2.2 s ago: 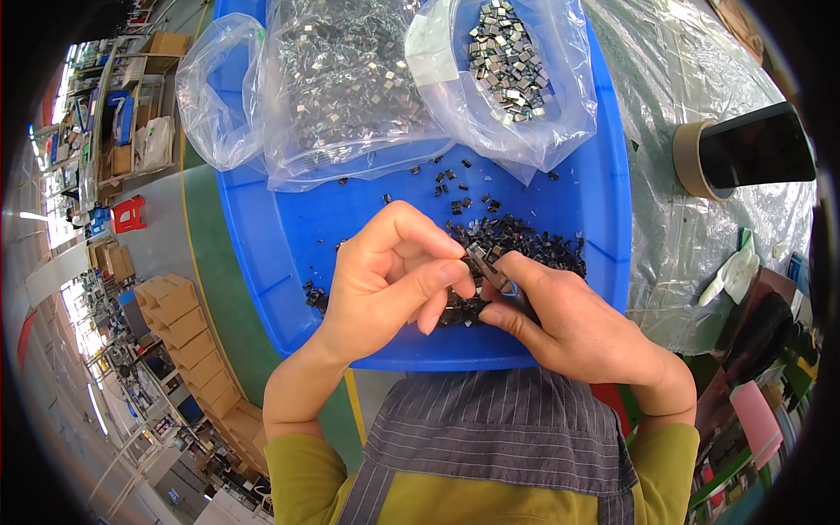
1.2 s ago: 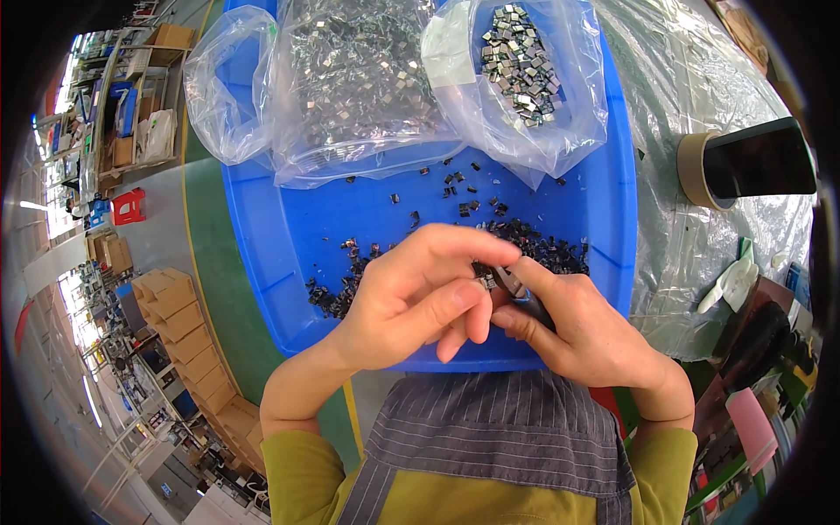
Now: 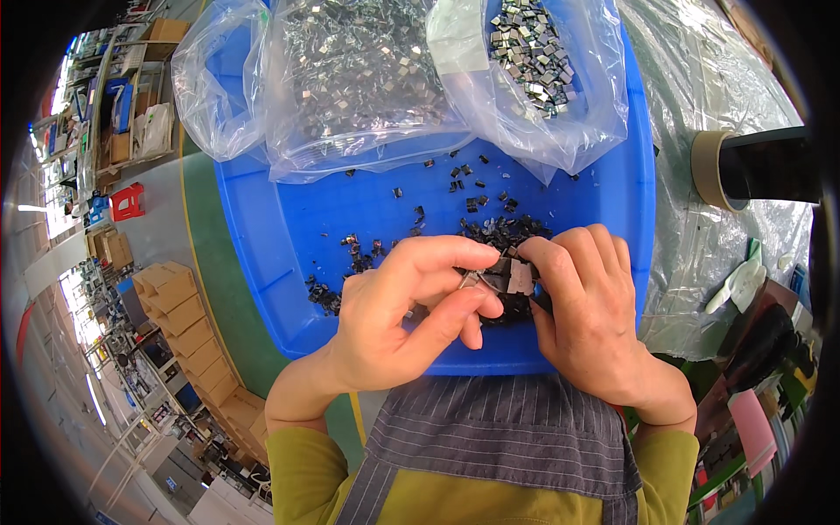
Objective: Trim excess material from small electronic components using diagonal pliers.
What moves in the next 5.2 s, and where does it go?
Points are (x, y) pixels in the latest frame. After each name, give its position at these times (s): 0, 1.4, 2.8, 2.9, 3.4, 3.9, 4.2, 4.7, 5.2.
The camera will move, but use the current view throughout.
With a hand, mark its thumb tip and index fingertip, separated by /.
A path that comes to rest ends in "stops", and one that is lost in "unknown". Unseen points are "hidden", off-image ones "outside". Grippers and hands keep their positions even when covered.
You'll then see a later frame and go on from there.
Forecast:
right hand: (550, 295)/(530, 246) (539, 301)/(530, 272) unknown

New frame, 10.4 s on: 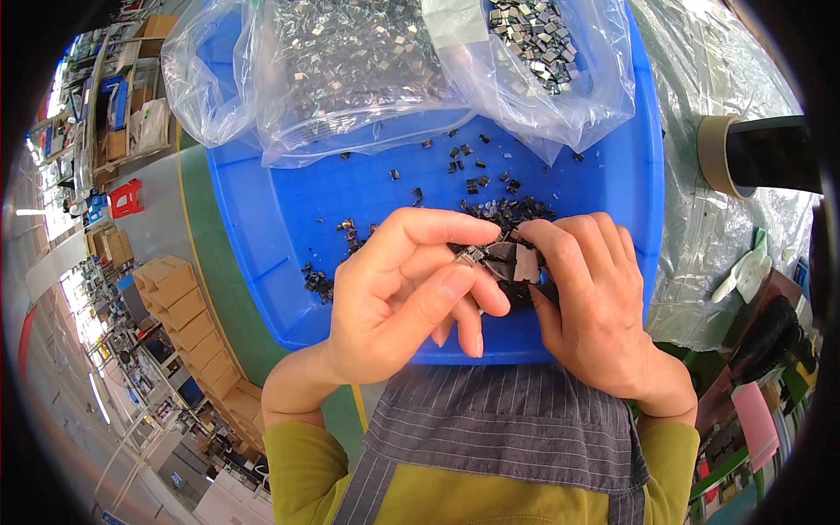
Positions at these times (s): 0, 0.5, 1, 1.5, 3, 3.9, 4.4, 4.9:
diagonal pliers with blue-black handles: (526, 264) (524, 267) (524, 270) (525, 265) (521, 303) (529, 275) (545, 265) (555, 262)
small silver electronic component: (469, 257) (471, 260) (474, 259) (475, 257) (478, 293) (485, 259) (482, 259) (492, 271)
left hand: (454, 269)/(478, 222) (458, 273)/(482, 229) (453, 268)/(482, 226) (447, 251)/(485, 226) (460, 296)/(498, 195) (475, 265)/(472, 249) (461, 251)/(471, 241) (473, 271)/(474, 273)
right hand: (550, 283)/(530, 229) (550, 284)/(535, 243) (527, 297)/(520, 253) (550, 282)/(532, 232) (514, 339)/(502, 310) (513, 314)/(515, 279) (523, 301)/(525, 274) (528, 309)/(520, 277)

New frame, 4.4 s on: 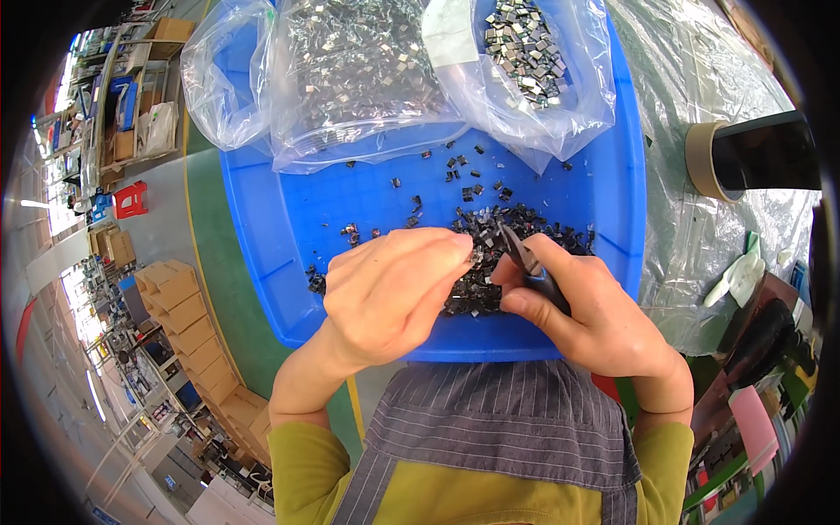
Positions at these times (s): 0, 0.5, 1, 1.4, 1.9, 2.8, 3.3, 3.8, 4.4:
diagonal pliers with blue-black handles: (530, 265) (540, 262) (547, 262) (542, 288) (523, 299) (539, 296) (516, 244) (529, 250) (548, 255)
small silver electronic component: (470, 257) (479, 269) (481, 271) (479, 266) hidden hidden hidden hidden hidden
small black and silver electronic component: hidden hidden hidden hidden hidden hidden (456, 240) (474, 251) (489, 247)
left hand: (451, 251)/(459, 240) (463, 270)/(462, 268) (466, 270)/(465, 273) (464, 265)/(467, 267) (188, 118)/(180, 107) (425, 190)/(409, 179) (437, 248)/(441, 191) (460, 258)/(472, 202) (467, 256)/(501, 209)
right hand: (510, 299)/(512, 274) (514, 306)/(508, 277) (515, 297)/(511, 269) (533, 299)/(529, 244) (549, 306)/(537, 266) (545, 310)/(543, 279) (512, 269)/(511, 227) (503, 273)/(505, 229) (514, 277)/(525, 254)

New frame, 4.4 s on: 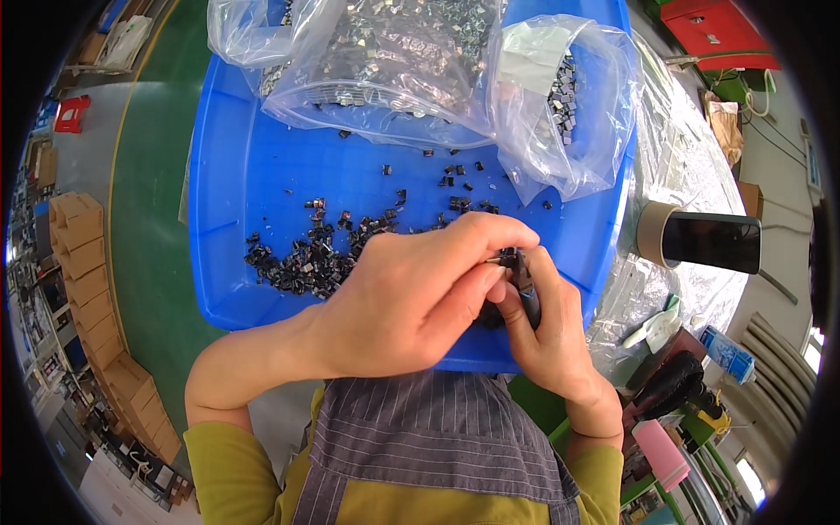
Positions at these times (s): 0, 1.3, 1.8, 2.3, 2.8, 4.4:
small black and silver electronic component: (503, 260) (501, 261) (502, 274) (498, 272) (501, 262) (484, 250)
left hand: (476, 264)/(525, 229) (474, 267)/(515, 234) (480, 274)/(525, 246) (483, 276)/(524, 243) (482, 261)/(489, 227) (443, 262)/(468, 254)
right hand: (486, 292)/(503, 273) (485, 293)/(498, 269) (485, 294)/(497, 250) (487, 298)/(499, 275) (492, 289)/(504, 270) (482, 298)/(494, 276)

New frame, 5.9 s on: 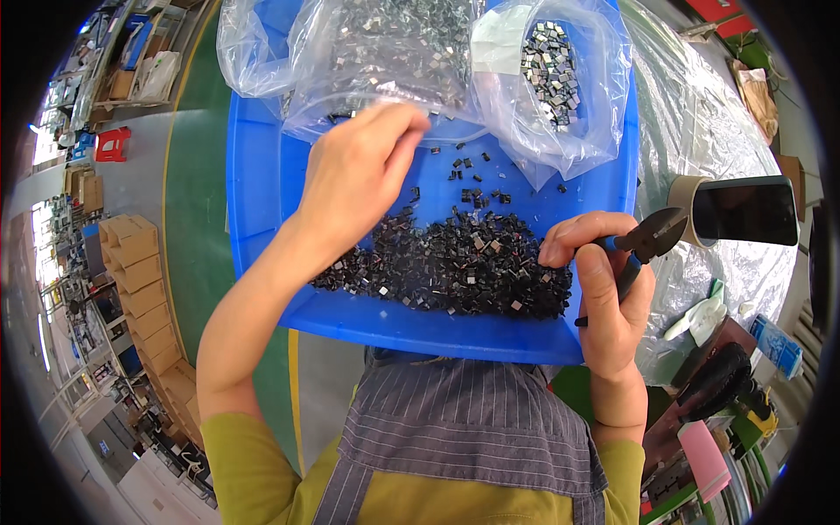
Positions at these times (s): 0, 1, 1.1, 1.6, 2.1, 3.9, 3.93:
diagonal pliers with blue-black handles: (638, 241) (503, 263) (528, 261) (678, 243) (617, 241) (599, 221) (595, 223)
small black and silver electronic component: hidden (466, 200) (465, 198) hidden hidden (529, 243) (526, 244)
left hand: (424, 140)/(424, 131) (441, 209)/(435, 194) (436, 211)/(435, 193) (502, 307)/(520, 300) (492, 273)/(511, 262) (497, 250)/(513, 228) (493, 252)/(509, 231)
right hand: (579, 252)/(567, 231) (505, 282)/(499, 243) (514, 273)/(508, 239) (612, 240)/(596, 215) (561, 250)/(554, 230) (531, 251)/(536, 239) (530, 251)/(537, 239)

